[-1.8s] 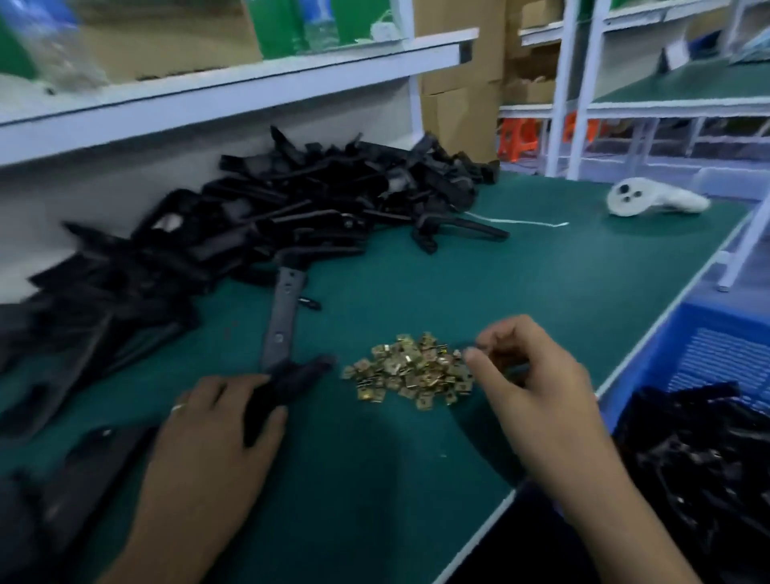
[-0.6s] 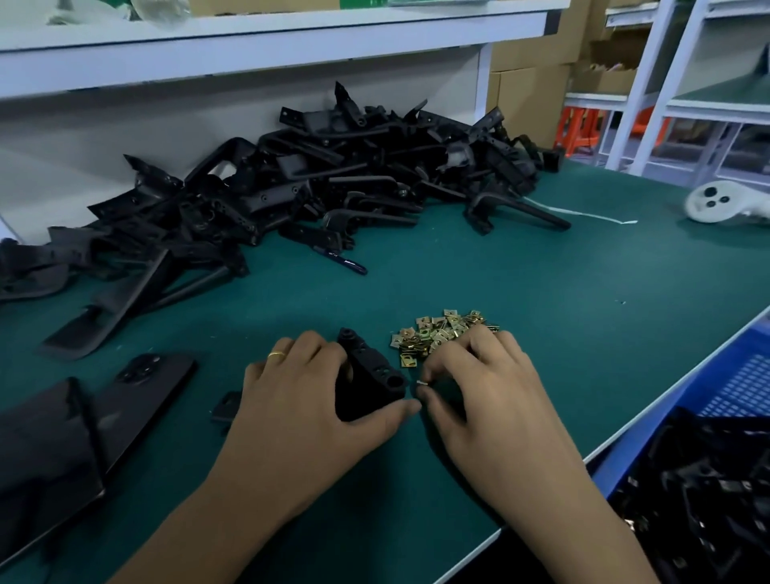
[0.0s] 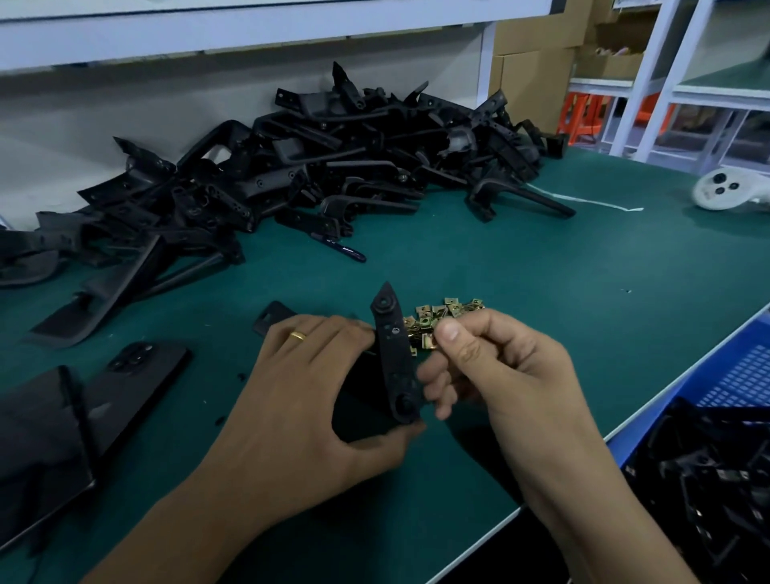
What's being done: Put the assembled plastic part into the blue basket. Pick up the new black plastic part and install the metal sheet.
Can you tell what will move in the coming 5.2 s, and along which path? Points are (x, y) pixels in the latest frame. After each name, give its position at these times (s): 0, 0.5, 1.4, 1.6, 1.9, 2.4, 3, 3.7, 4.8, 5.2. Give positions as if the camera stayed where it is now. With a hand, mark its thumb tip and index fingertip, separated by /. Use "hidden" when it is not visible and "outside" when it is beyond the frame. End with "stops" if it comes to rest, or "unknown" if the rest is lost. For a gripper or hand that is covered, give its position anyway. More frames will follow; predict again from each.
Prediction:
black plastic bracket: (385, 359) (401, 371) (364, 355) (364, 352) (361, 350) (363, 351) (372, 339) (385, 347) hidden hidden
brass metal clip: (430, 341) (427, 344) (366, 321) (366, 318) (364, 319) (366, 319) (376, 310) (388, 319) hidden hidden
brass metal clip: hidden hidden hidden hidden hidden (434, 364) (431, 341) (418, 364) hidden hidden
left hand: (416, 426)/(384, 351) (421, 439)/(397, 363) (404, 395)/(366, 358) (398, 389)/(361, 358) (398, 386)/(360, 354) (401, 394)/(364, 358) (405, 390)/(359, 334) (411, 399)/(369, 340) unknown
right hand: (441, 333)/(432, 351) (437, 327)/(435, 364) (497, 328)/(489, 325) (448, 363)/(452, 359) (434, 380)/(441, 380) (440, 372)/(445, 370) (440, 338)/(436, 353) (423, 341)/(429, 374) unknown

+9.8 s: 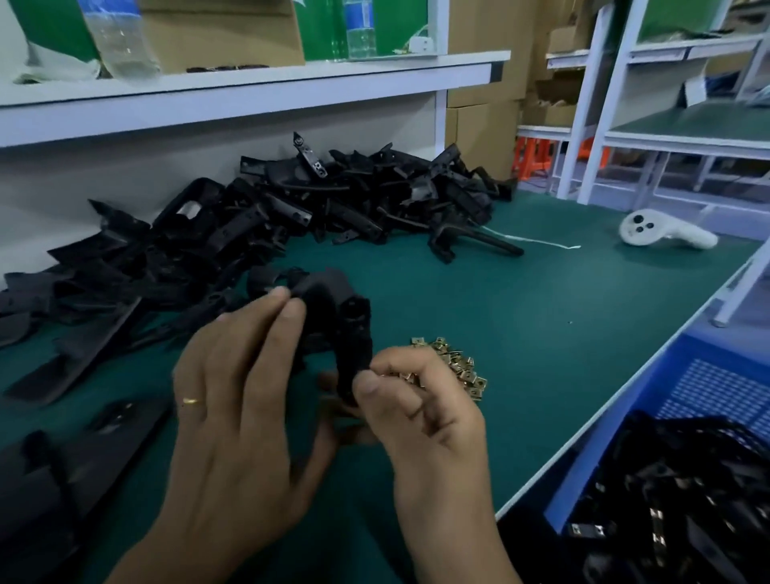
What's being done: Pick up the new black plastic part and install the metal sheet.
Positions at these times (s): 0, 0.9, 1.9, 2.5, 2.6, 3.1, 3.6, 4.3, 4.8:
black plastic bracket: (340, 323) (344, 388) (350, 395) (358, 405) (356, 405) (360, 412) (356, 409) (359, 427) (347, 387)
brass metal clip: hidden hidden (407, 358) (384, 371) (382, 367) (381, 382) (381, 378) (367, 397) (357, 361)
left hand: (326, 390)/(280, 299) (324, 411)/(343, 334) (333, 411)/(343, 337) (343, 412)/(349, 333) (341, 411)/(347, 332) (340, 416)/(355, 340) (337, 411)/(348, 333) (336, 421)/(358, 352) (331, 412)/(343, 347)
right hand: (356, 383)/(365, 384) (443, 365)/(433, 344) (419, 367)/(409, 356) (390, 385)/(389, 365) (397, 376)/(389, 368) (388, 376)/(384, 397) (392, 370)/(387, 391) (375, 392)/(380, 418) (449, 424)/(453, 413)

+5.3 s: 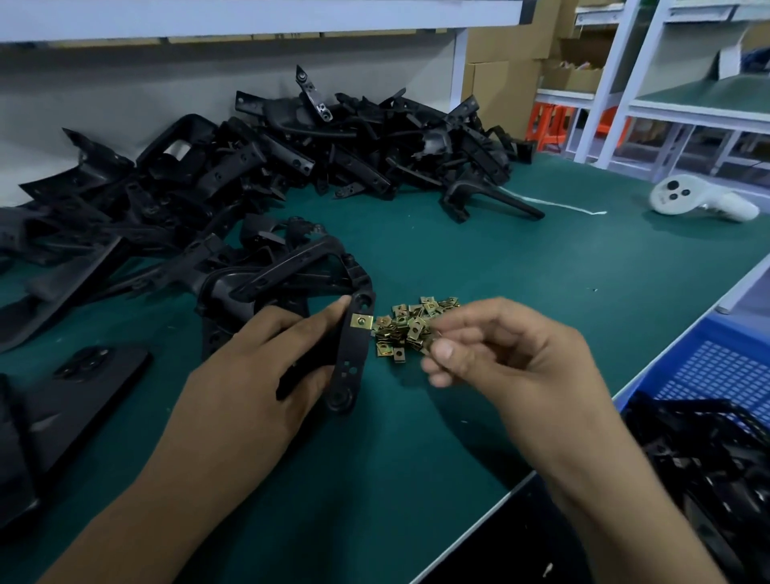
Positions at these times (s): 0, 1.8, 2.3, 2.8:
black plastic bracket: (349, 352) (349, 352) (364, 341) (379, 332)
brass metal clip: (361, 321) (360, 324) (375, 316) (390, 308)
brass metal clip: (430, 343) (354, 374) (368, 361) (380, 350)
left hand: (335, 360)/(344, 295) (320, 356)/(334, 288) unknown
right hand: (438, 353)/(439, 339) (360, 366)/(376, 402) (424, 332)/(425, 353) (432, 355)/(445, 356)

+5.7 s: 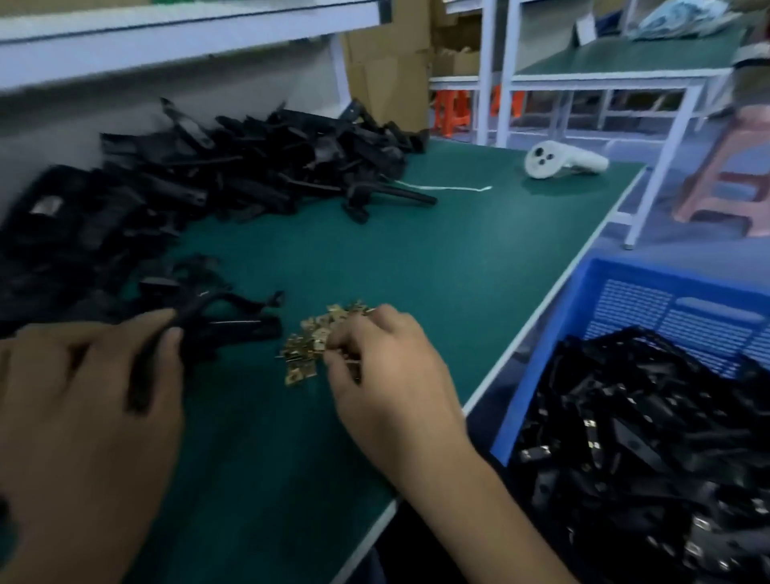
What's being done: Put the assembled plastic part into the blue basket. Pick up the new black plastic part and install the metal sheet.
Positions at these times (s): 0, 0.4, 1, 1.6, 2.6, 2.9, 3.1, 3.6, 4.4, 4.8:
black plastic bracket: hidden hidden (205, 333) (119, 358) (201, 374) (185, 355) (208, 361) (228, 370) (241, 385) (266, 387)
brass metal clip: hidden hidden hidden hidden hidden hidden hidden (281, 385) (296, 355) (297, 353)

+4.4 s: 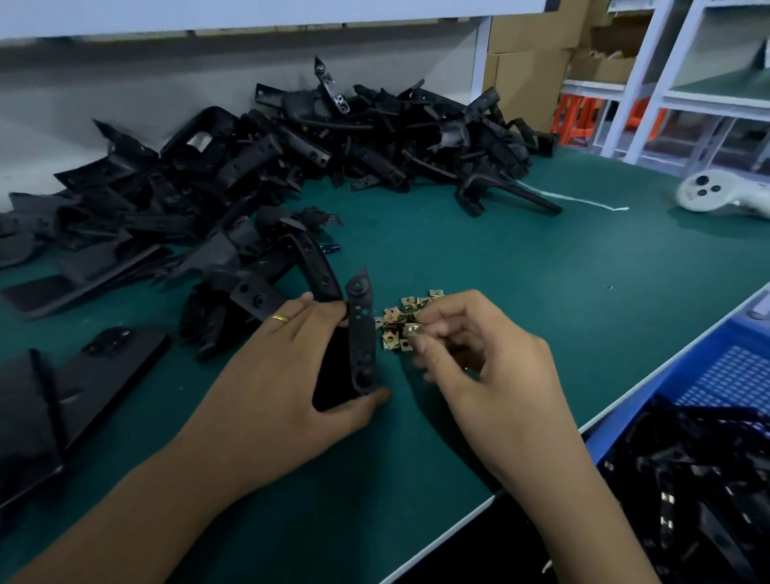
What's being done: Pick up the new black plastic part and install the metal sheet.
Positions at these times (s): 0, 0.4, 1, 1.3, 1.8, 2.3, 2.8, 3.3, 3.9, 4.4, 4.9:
black plastic bracket: (356, 343) (374, 352) (379, 359) (380, 360) (386, 366) (348, 329) (344, 326) (345, 327) (346, 326) (352, 310) (355, 313)
brass metal clip: (413, 330) (417, 329) (407, 331) (405, 334) (404, 337) (352, 300) (347, 297) (348, 298) (349, 299) (356, 285) (356, 286)
brass metal clip: hidden hidden hidden hidden hidden hidden hidden hidden (423, 354) (393, 324) (382, 335)
left hand: (390, 394)/(357, 316) (393, 410)/(366, 323) (404, 424)/(377, 329) (406, 423)/(376, 328) (419, 431)/(387, 335) (391, 387)/(354, 310) (386, 384)/(352, 315) (386, 385)/(353, 319) (384, 386)/(352, 322) (374, 362)/(326, 295) (378, 367)/(330, 301)
right hand: (420, 340)/(422, 328) (424, 327)/(422, 341) (420, 328)/(422, 351) (415, 332)/(415, 355) (414, 334)/(424, 363) (471, 302)/(458, 319) (407, 354)/(401, 347) (420, 354)/(395, 328) (416, 357)/(414, 350) (405, 328)/(403, 322) (392, 339)/(394, 332)

